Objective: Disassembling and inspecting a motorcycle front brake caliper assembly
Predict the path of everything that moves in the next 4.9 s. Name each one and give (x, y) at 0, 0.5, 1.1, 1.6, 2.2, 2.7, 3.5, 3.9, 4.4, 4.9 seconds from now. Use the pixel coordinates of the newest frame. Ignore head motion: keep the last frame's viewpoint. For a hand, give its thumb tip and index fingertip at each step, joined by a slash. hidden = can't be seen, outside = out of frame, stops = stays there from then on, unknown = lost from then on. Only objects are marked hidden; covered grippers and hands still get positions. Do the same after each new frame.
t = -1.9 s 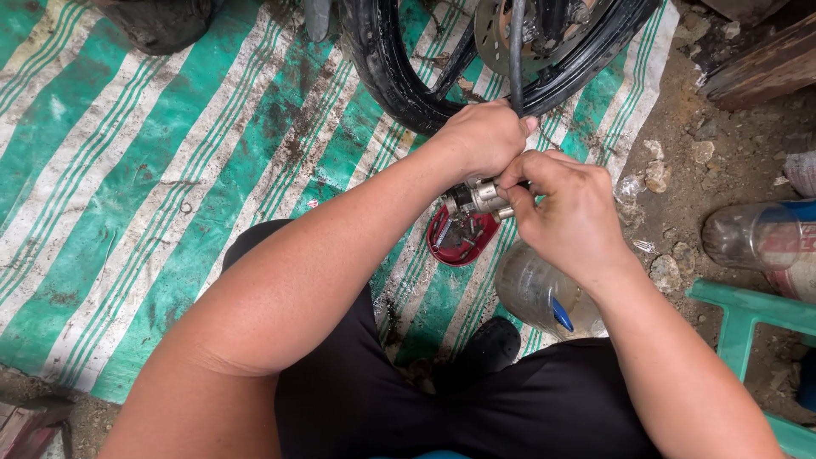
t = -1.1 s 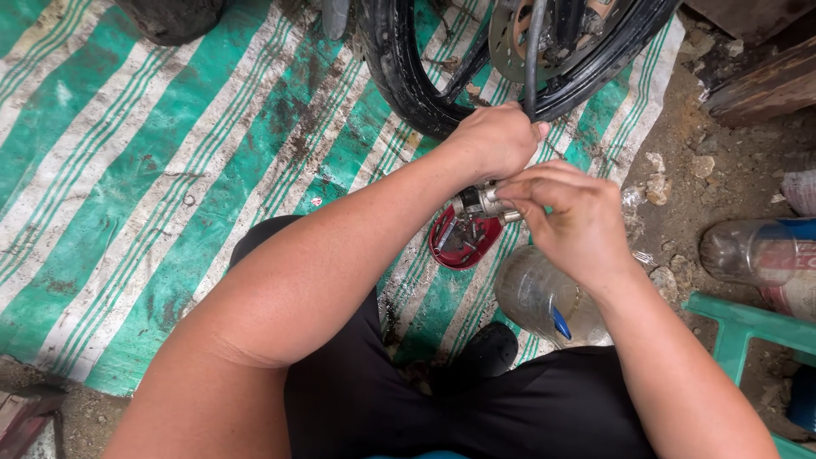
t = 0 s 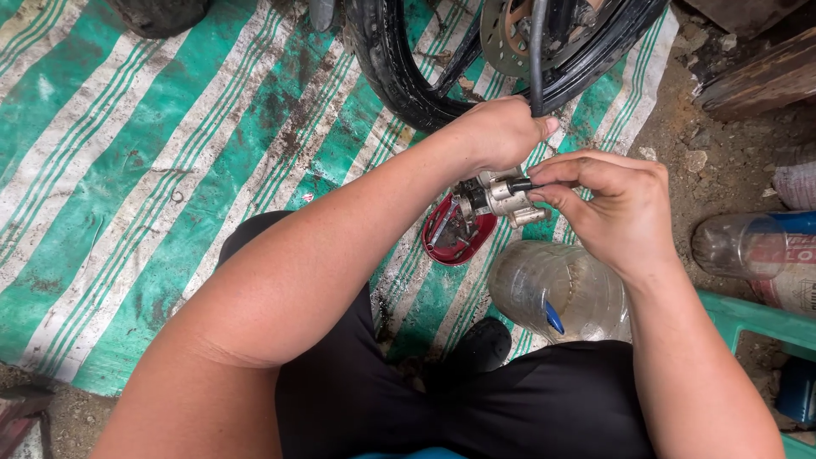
silver brake caliper: (497, 195) (504, 178) (478, 146) (482, 144) (506, 171) (535, 153) (587, 124) (617, 89) (620, 99) (627, 91)
long black rubber pin boot: (522, 186) (558, 167) (560, 171) hidden hidden hidden (604, 213) (603, 169) (622, 175) (623, 198)
left hand: (548, 121)/(532, 140) (544, 119)/(517, 141) (461, 99)/(476, 99) (454, 100)/(467, 82) (480, 124)/(504, 133) (552, 161)/(527, 133) (584, 140)/(557, 132) (603, 65)/(608, 83) (590, 54)/(621, 71) (589, 34)/(642, 66)
right hand: (535, 193)/(535, 176) (575, 171)/(566, 150) (567, 177)/(558, 153) (510, 186)/(525, 167) (516, 209)/(520, 184) (549, 169)/(540, 194) (598, 190)/(593, 179) (570, 141)/(600, 129) (588, 145)/(605, 148) (600, 175)/(617, 167)

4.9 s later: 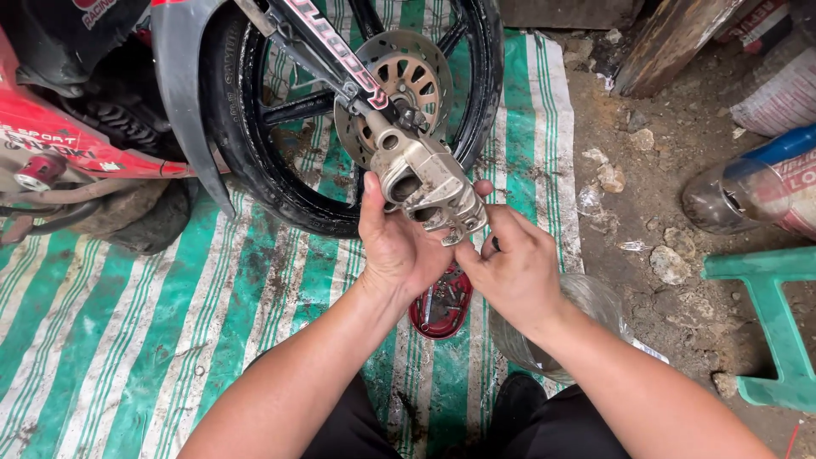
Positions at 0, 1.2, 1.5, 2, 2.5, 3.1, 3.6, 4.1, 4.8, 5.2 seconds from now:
silver brake caliper: (425, 182) (477, 215) (464, 195) (466, 206) (463, 200) stops
long black rubber pin boot: (496, 242) (571, 217) (570, 217) (541, 205) (533, 196) (542, 202) (536, 217) (544, 209) (527, 205) (523, 207)
short black ribbed rubber boot: hidden (530, 208) (523, 198) (485, 189) (481, 183) (492, 185) (489, 187) (495, 179) (483, 182) (483, 185)
left hand: (364, 169)/(430, 157) (476, 200)/(464, 199) (440, 170)/(455, 179) (450, 187)/(460, 191) (449, 180)/(464, 189) (451, 173)/(463, 187) (451, 175)/(460, 188) (453, 178)/(459, 190) (443, 172)/(451, 188) (451, 177)/(455, 188)
right hand: (468, 233)/(476, 222) (533, 214)/(534, 199) (522, 205)/(530, 186) (479, 197)/(492, 178) (464, 194)/(489, 174) (481, 201)/(504, 171) (488, 203)/(507, 169) (503, 197)/(509, 170) (472, 194)/(495, 166) (467, 197)/(498, 184)

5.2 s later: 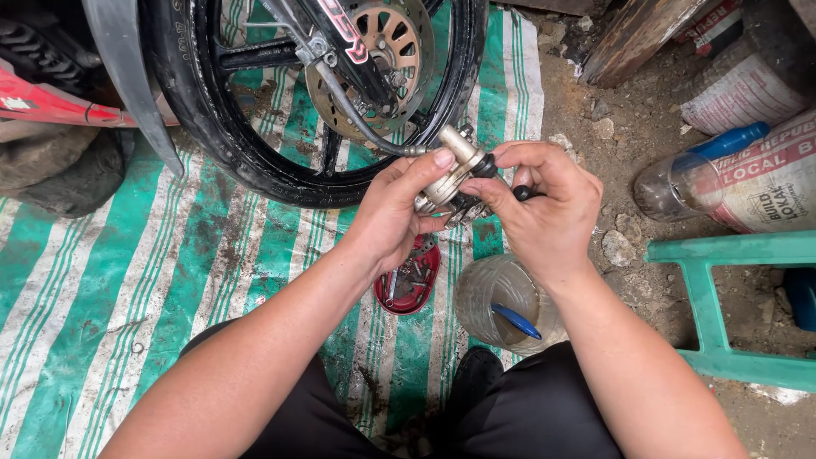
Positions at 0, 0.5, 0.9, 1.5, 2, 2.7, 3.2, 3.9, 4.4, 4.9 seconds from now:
silver brake caliper: (451, 180) (453, 177) (438, 164) (431, 163) (425, 157) (456, 178) (457, 180) (460, 183) (455, 182) (454, 178)
long black rubber pin boot: (523, 193) (526, 202) (550, 201) (548, 205) (549, 219) hidden hidden (534, 208) (534, 205) (529, 198)
short black ribbed rubber boot: (483, 166) (488, 164) (522, 150) (518, 164) (513, 173) (524, 183) (524, 184) (493, 177) stops
left hand: (448, 154)/(445, 168) (451, 153)/(449, 168) (413, 125)/(432, 157) (394, 120)/(425, 152) (378, 107)/(432, 146) (430, 143)/(448, 162) (436, 142)/(451, 162) (454, 161)/(450, 171) (467, 177)/(430, 167) (467, 187)/(421, 165)
right hand: (465, 177)/(499, 167) (483, 171)/(506, 148) (538, 160)/(526, 128) (539, 172)/(518, 142) (526, 186)/(519, 154) (530, 193)/(535, 163) (532, 196)/(534, 165) (493, 186)/(511, 166) (492, 183)/(511, 164) (488, 183)/(503, 162)

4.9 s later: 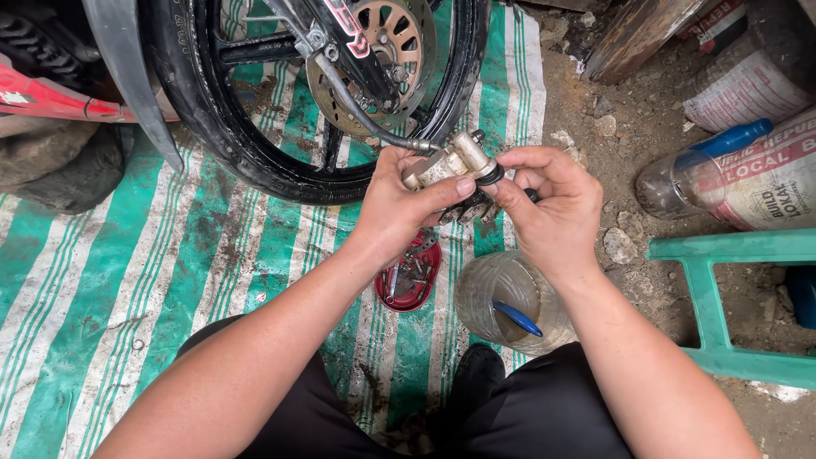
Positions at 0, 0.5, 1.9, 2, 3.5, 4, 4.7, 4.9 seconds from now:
silver brake caliper: (454, 175) (454, 181) (447, 189) (446, 192) (417, 234) (425, 229) (417, 232) (433, 232)
long black rubber pin boot: (530, 195) (553, 210) hidden hidden hidden hidden (509, 241) (500, 264)
short black ribbed rubber boot: (491, 175) (527, 172) (504, 241) (509, 230) hidden hidden hidden hidden
left hand: (468, 184)/(421, 162) (466, 184)/(420, 161) (464, 208)/(425, 172) (465, 212)/(425, 174) (408, 192)/(407, 210) (415, 182)/(398, 224) (400, 169)/(422, 181) (410, 196)/(432, 169)
right hand: (488, 180)/(504, 159) (540, 187)/(521, 157) (526, 253)/(491, 222) (529, 243)/(493, 216) (468, 257)/(466, 248) (435, 269)/(443, 276) (497, 261)/(490, 249) (516, 275)/(502, 260)

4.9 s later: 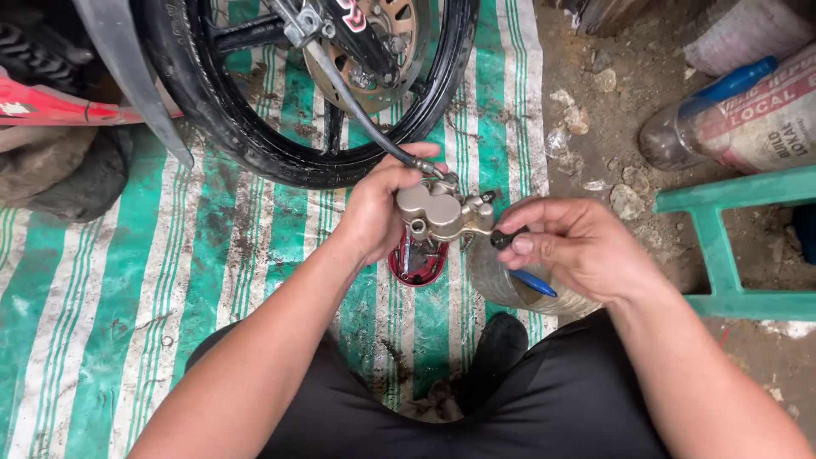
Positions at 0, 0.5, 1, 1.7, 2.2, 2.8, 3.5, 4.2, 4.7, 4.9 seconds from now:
silver brake caliper: (440, 210) (440, 243) (389, 260) (313, 297) (317, 325) (312, 304) (306, 310) (302, 311) (303, 314) (305, 321)
long black rubber pin boot: (507, 237) (513, 218) (445, 247) (359, 292) (394, 302) (372, 282) (354, 294) (345, 302) (337, 307) (342, 308)
left hand: (415, 175)/(435, 147) (465, 295)/(402, 187) (410, 310)/(374, 220) (327, 330)/(301, 258) (320, 376)/(296, 269) (329, 330)/(290, 250) (325, 339)/(291, 259) (326, 336)/(291, 254) (323, 341)/(295, 256) (325, 349)/(301, 260)
right hand: (524, 247)/(509, 232) (535, 217)/(519, 199) (460, 254)/(446, 231) (363, 306)/(346, 289) (406, 320)/(389, 298) (379, 293)/(363, 284) (365, 299)/(352, 294) (354, 302)/(343, 296) (349, 313)/(331, 299) (358, 309)/(344, 309)

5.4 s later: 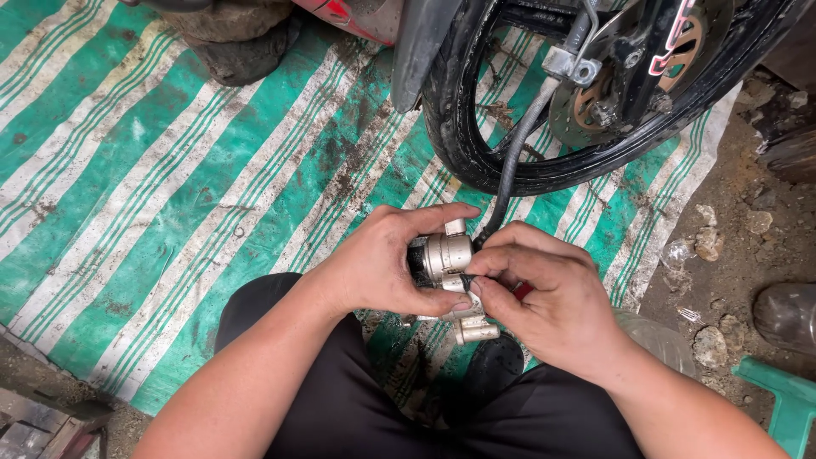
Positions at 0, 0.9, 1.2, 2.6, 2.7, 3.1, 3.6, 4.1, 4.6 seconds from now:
silver brake caliper: (446, 270) (461, 276) (467, 257) (471, 257) (471, 258) (465, 252) (476, 258) (502, 264) (487, 259)
long black rubber pin boot: (468, 280) (498, 270) (514, 227) (511, 250) (511, 253) (514, 260) (537, 260) (554, 266) (534, 280)
left hand: (453, 307)/(471, 217) (453, 300)/(477, 207) (454, 247)/(466, 190) (460, 252)/(478, 198) (458, 251)/(476, 197) (451, 241)/(467, 191) (457, 266)/(482, 219) (495, 286)/(521, 248) (488, 281)/(519, 247)
right hand: (482, 289)/(470, 275) (516, 269)/(505, 251) (534, 242)/(525, 219) (527, 261)/(527, 244) (529, 262)/(526, 249) (524, 278)/(518, 247) (536, 279)/(528, 249) (553, 283)/(549, 249) (532, 287)/(521, 271)

